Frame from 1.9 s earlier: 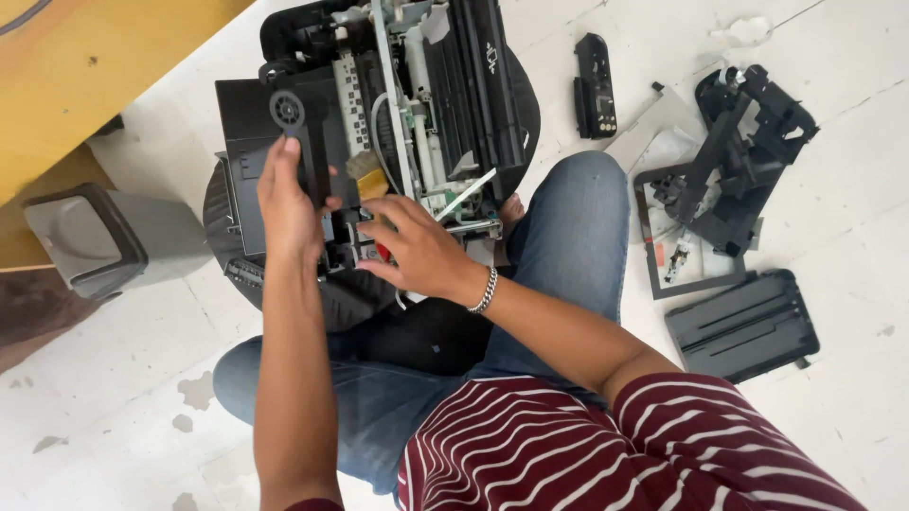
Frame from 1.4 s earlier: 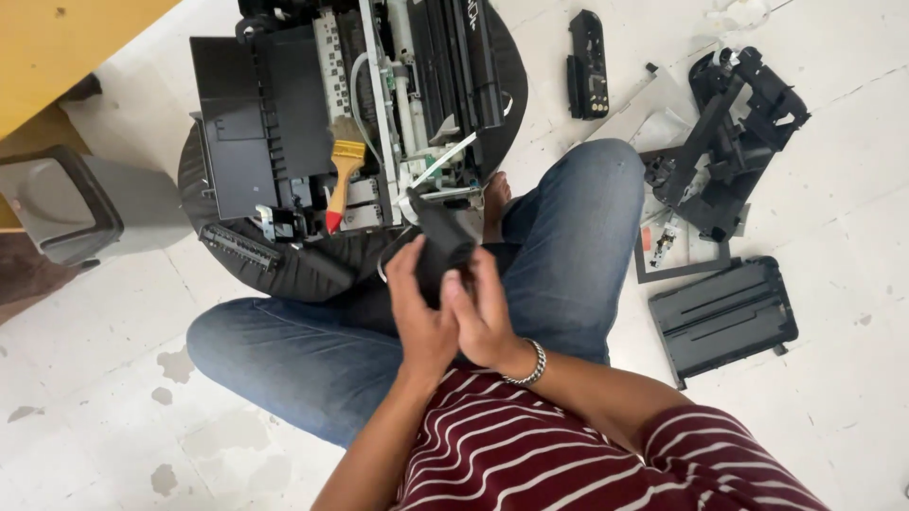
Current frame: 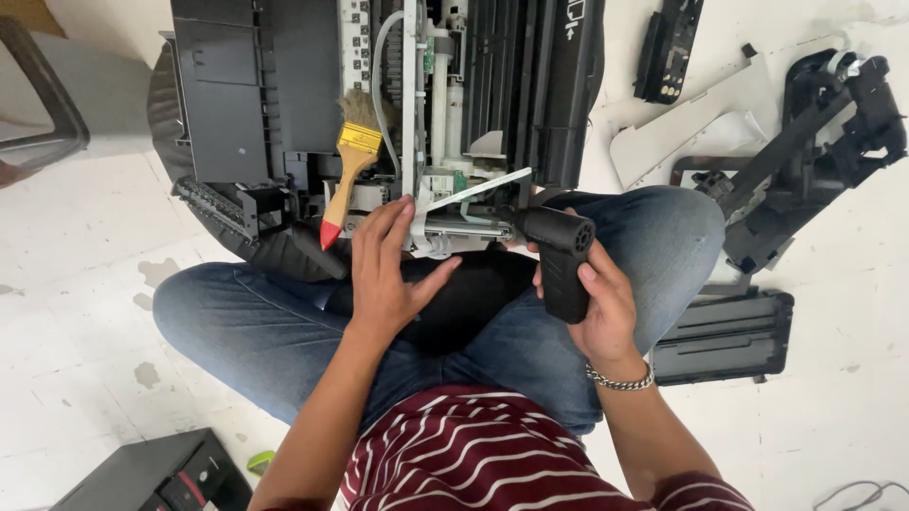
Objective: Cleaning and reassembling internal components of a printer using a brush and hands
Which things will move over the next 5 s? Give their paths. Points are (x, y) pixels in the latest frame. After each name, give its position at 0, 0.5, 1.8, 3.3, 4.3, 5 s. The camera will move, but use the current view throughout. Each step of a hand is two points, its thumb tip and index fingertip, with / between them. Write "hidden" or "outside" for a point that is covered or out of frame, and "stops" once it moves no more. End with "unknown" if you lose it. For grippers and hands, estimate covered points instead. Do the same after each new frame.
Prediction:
left hand: (460, 254)/(411, 203) (461, 257)/(410, 211) (432, 322)/(408, 289) (453, 316)/(446, 285) stops
right hand: (583, 268)/(565, 213) (582, 279)/(562, 219) (566, 284)/(555, 213) (578, 289)/(568, 218) (574, 284)/(565, 217) (569, 286)/(564, 221)

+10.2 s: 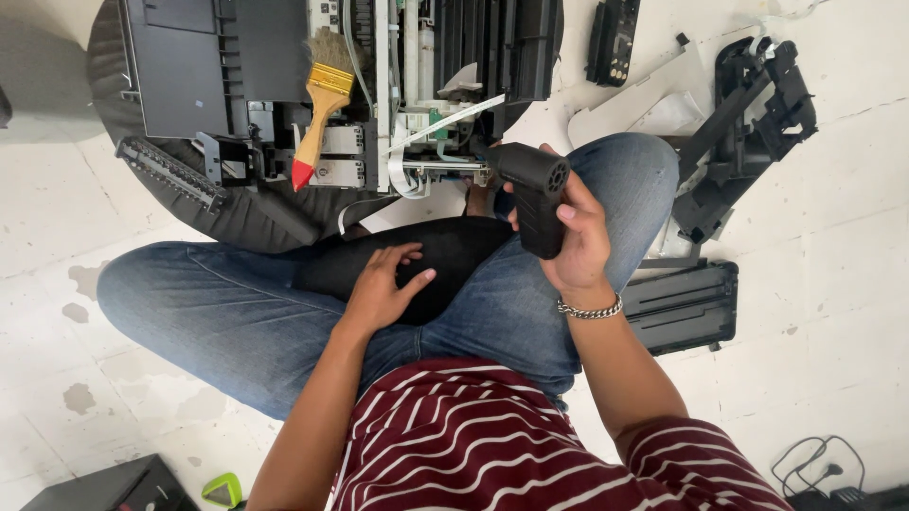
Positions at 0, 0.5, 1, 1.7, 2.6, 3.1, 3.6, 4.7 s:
right hand: (559, 217)/(542, 149) (556, 217)/(542, 155) (553, 214)/(544, 153) (554, 216)/(541, 152) (559, 228)/(538, 150) (560, 229)/(539, 150) (580, 218)/(546, 157) (568, 205)/(550, 145)

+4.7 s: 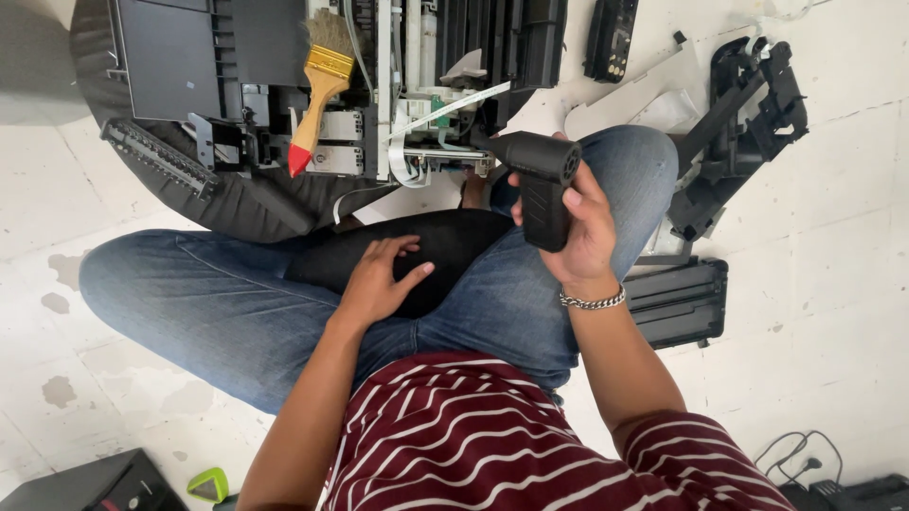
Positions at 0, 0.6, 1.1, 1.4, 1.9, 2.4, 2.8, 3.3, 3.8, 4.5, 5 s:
black handheld air blower: (541, 177) (543, 175) (535, 177) (548, 160) (519, 157) (532, 156) (528, 152) (535, 146) (539, 147) (541, 156) (539, 156)
left hand: (430, 268)/(418, 240) (431, 269)/(418, 240) (430, 271)/(418, 241) (428, 272)/(416, 242) (422, 276)/(408, 244) (414, 281)/(400, 249) (408, 279)/(394, 249) (401, 277)/(385, 250) (400, 276)/(384, 250) (411, 276)/(396, 247) (422, 277)/(407, 246)
right hand: (571, 197)/(554, 136) (578, 205)/(553, 134) (552, 212)/(550, 140) (542, 186)/(558, 122) (515, 180)/(521, 128) (561, 169)/(540, 128) (561, 169)/(530, 115) (568, 163)/(541, 112) (570, 159)/(544, 112) (573, 170)/(546, 122) (573, 168)/(543, 122)

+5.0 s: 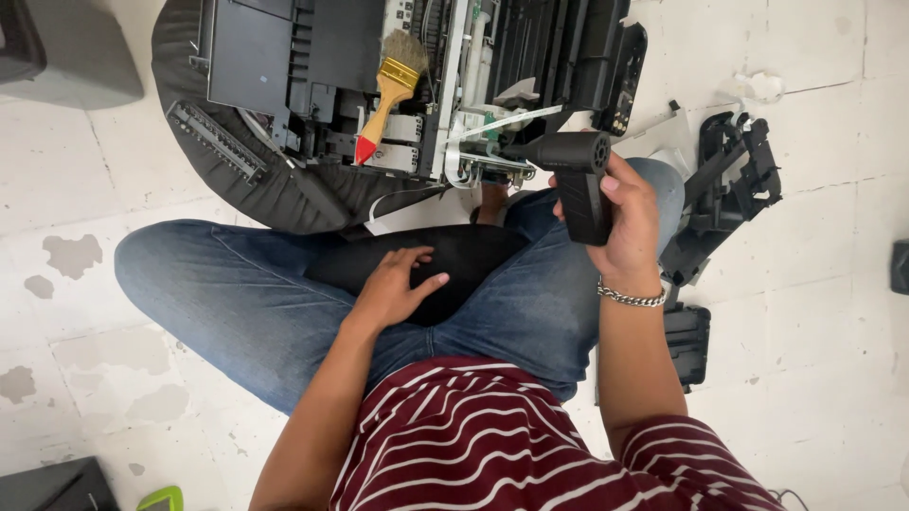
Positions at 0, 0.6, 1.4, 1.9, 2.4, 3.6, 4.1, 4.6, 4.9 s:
black handheld air blower: (577, 172) (589, 172) (586, 171) (581, 170) (576, 168) (576, 168) (576, 169) (619, 169) (606, 165)
left hand: (445, 281)/(431, 252) (450, 274)/(438, 248) (451, 272)/(438, 247) (452, 277)/(439, 249) (450, 279)/(436, 251) (450, 278)/(436, 251) (451, 278)/(437, 251) (471, 259)/(466, 228) (512, 173)/(505, 141)
right hand: (608, 183)/(581, 143) (620, 179)/(590, 145) (620, 188)/(581, 142) (612, 182)/(580, 144) (613, 182)/(574, 145) (601, 183)/(573, 144) (608, 186)/(572, 146) (608, 190)/(623, 146) (592, 189)/(609, 163)

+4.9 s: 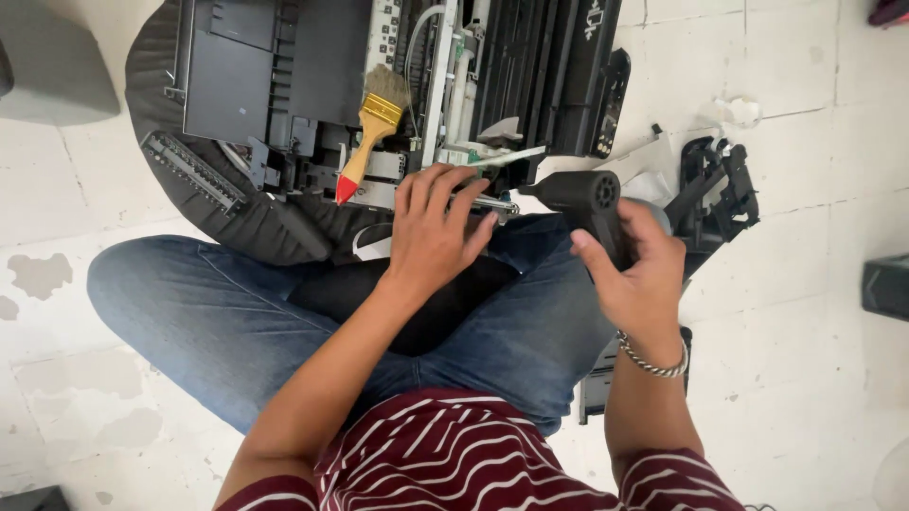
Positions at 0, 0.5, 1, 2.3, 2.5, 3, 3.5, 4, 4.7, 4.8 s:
black handheld air blower: (587, 209) (579, 220) (676, 232) (702, 47) (683, 72) (667, 82) (778, 53) (820, 31) (740, 77) (648, 86)
black hinged printer paper-feed cover: (584, 74) (584, 74) (605, 75) (644, 46) (618, 43) (606, 44) (691, 56) (714, 34) stops
left hand: (494, 210)/(487, 180) (487, 211)/(480, 183) (606, 152)/(586, 43) (570, 79)/(572, 18) (542, 78)/(540, 17) (523, 94)/(511, 36) (620, 114)/(632, 46) (653, 174)/(669, 141) (543, 123)/(538, 100) (544, 113)/(541, 97)
right hand: (574, 233)/(590, 207) (569, 239)/(581, 222) (672, 249)/(678, 235) (701, 53)/(702, 56) (676, 82)/(679, 81) (687, 67)/(666, 101) (844, 55)/(769, 41) (811, 72)/(800, 31) (714, 116)/(754, 67) (626, 129)/(692, 65)

